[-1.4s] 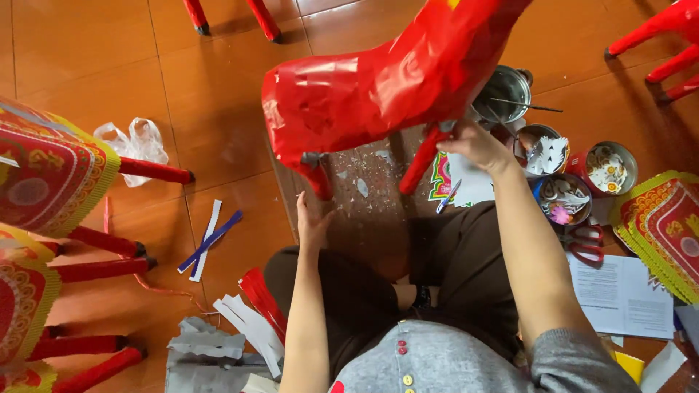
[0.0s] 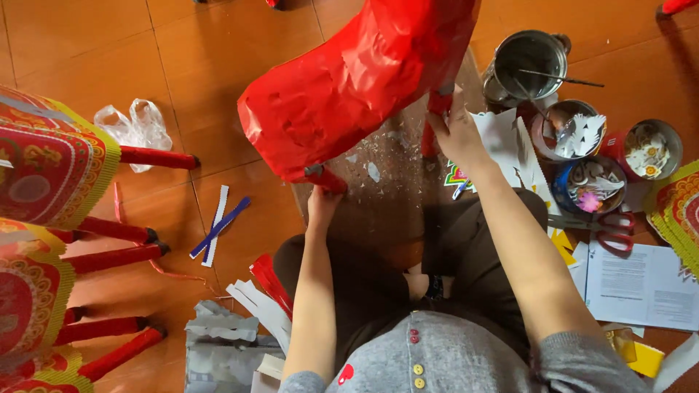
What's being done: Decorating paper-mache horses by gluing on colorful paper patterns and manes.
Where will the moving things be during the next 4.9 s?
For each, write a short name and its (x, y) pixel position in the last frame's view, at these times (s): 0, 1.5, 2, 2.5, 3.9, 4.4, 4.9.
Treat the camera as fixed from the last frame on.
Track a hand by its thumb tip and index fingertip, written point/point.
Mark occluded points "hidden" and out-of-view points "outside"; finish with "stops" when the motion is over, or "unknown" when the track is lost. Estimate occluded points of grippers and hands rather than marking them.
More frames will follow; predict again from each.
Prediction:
red paper-mache horse with yellow mane: (355, 82) (366, 52) (371, 50) (370, 48) (407, 43) (396, 45) (373, 46)
wooden glue brush: (532, 102) (515, 103) outside outside (329, 186) (316, 192) (455, 147)
left hand: (342, 195)/(329, 186) (334, 213)/(317, 197) (345, 188)/(323, 177) (339, 186)/(328, 183) stops
right hand: (428, 116)/(440, 86) (508, 117)/(499, 119) (578, 95)/(565, 85) (563, 97)/(545, 69) (369, 197)/(367, 190) (355, 201)/(354, 195) (457, 164)/(454, 158)

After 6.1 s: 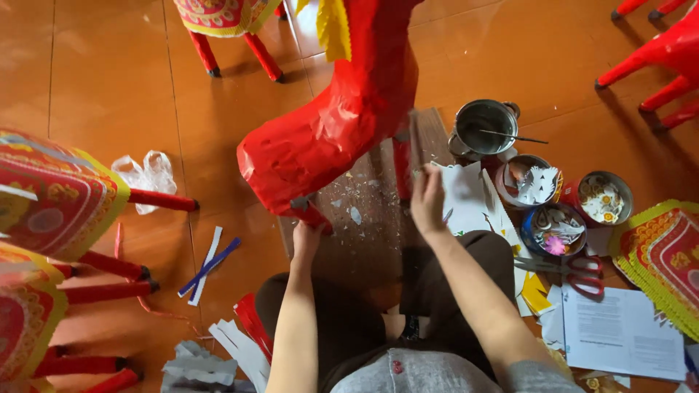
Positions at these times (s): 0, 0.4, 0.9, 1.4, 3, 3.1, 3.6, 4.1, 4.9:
wooden glue brush: (418, 147) (279, 211) (440, 199) (438, 219) (473, 134) (474, 138) (346, 243) (339, 238) (480, 140)
small red paper patch: hidden hidden hidden hidden hidden (208, 295) (309, 225) (312, 234) (307, 251)
red paper strip: (251, 322) (251, 322) (251, 322) (248, 332) hidden (237, 344) stops
left hand: (325, 221)/(313, 218) (322, 222)/(316, 217) (287, 241)/(277, 230) (227, 324)/(229, 321) (210, 288)/(202, 288) (212, 281)/(205, 281) (303, 223)/(304, 208) (309, 233)/(310, 215) (304, 255)/(299, 237)
right hand: (415, 174)/(415, 168) (313, 230)/(314, 223) (460, 231)/(456, 220) (456, 245)/(453, 240) (480, 158)/(476, 153) (474, 169)/(470, 161) (397, 261)/(385, 246) (394, 263)/(382, 247) (492, 158)/(493, 151)

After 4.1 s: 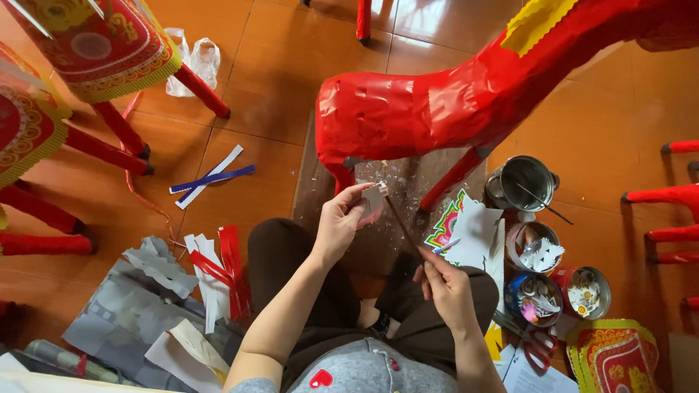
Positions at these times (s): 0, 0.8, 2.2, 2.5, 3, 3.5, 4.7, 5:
red paper-mache horse with yellow mane: (453, 104) (453, 104) (493, 138) (504, 133) (495, 135) (497, 135) (490, 142) (495, 144)
wooden glue brush: (401, 222) (523, 199) (525, 211) stops
small red paper patch: (369, 204) (343, 217) (405, 148) (360, 165) (418, 148) (443, 148) (411, 153) hidden
left hand: (367, 203)/(376, 186) (339, 219)/(341, 200) (405, 159)/(408, 147) (363, 156)/(363, 150) (409, 153)/(413, 142) (443, 161)/(452, 150) (396, 161)/(408, 143) (433, 196)/(438, 162)
right hand: (425, 267)/(418, 247) (526, 218)/(528, 212) (386, 232)/(394, 219) (400, 229)/(405, 215) (400, 229)/(404, 215) (404, 235)/(408, 213) (405, 240)/(408, 218) (413, 243)/(422, 219)

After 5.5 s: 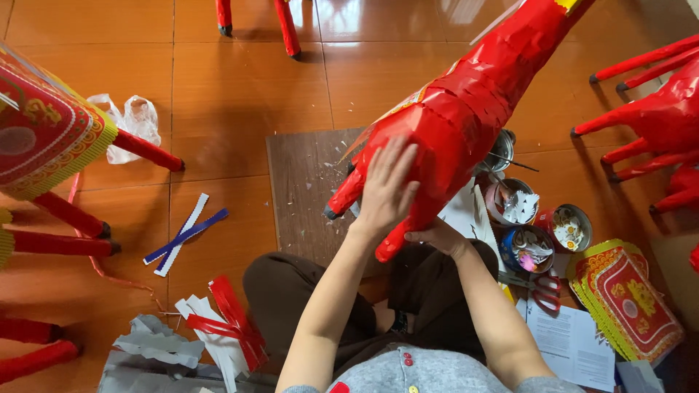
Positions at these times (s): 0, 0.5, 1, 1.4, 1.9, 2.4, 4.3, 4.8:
red paper-mache horse with yellow mane: (448, 126) (422, 118) (358, 121) (353, 134) (372, 112) (367, 103) (347, 101) (347, 101)
red and yellow patterned saddle paper: (627, 300) (627, 300) (627, 300) (627, 300) (627, 300) (627, 300) (652, 301) (641, 303)
left hand: (412, 183)/(410, 147) (367, 259)/(362, 227) (329, 256)/(321, 252) (326, 227)/(314, 226) (321, 203)/(309, 196) (318, 200)/(306, 192) unknown
right hand: (403, 235)/(401, 212) (360, 247)/(362, 231) (428, 203)/(443, 171) (408, 199)/(413, 177) (404, 182)/(414, 167) (404, 181)/(414, 166) (577, 277)/(584, 281) (587, 286)/(581, 288)

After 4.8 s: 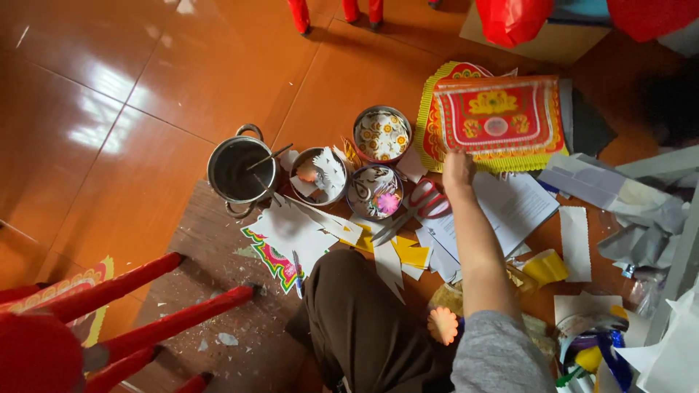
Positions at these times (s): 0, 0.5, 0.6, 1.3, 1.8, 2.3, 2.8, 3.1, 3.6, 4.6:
wooden glue brush: (264, 188) (264, 188) (264, 188) (264, 188) (250, 221) (281, 237) outside outside outside outside
red and yellow patterned saddle paper: (497, 122) (478, 137) (455, 170) outside (245, 391) outside outside (257, 370) (265, 360) (253, 379)
right hand: (452, 152)/(453, 154) (448, 158)/(455, 162) (410, 193)/(415, 190) (205, 328)/(209, 345) (257, 248)/(246, 237) (262, 248)/(257, 253) outside outside outside outside

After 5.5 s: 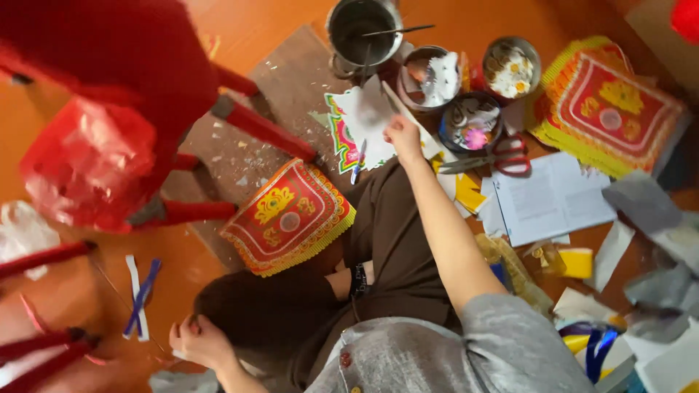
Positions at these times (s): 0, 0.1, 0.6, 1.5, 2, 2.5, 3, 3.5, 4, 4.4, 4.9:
wooden glue brush: (391, 104) (378, 107) (355, 145) (338, 150) (351, 59) (364, 68) stops
jagged grey paper scrap: (180, 383) (180, 383) (180, 383) outside (197, 327) (241, 242) (272, 216) (273, 230) (275, 252) (255, 274) (250, 278)
left hand: (196, 320)/(188, 316) (188, 342)/(186, 344) (201, 392)/outside outside unknown
right hand: (393, 115)/(393, 103) (385, 129)/(382, 123) (379, 148)/(373, 143) (363, 153)/(361, 146) (339, 88)/(348, 60) (317, 148)/(314, 142) (259, 260)/(263, 250) (275, 252)/(283, 257) (270, 279)/(260, 278) (266, 272)/(275, 275) (260, 292)/(256, 276)

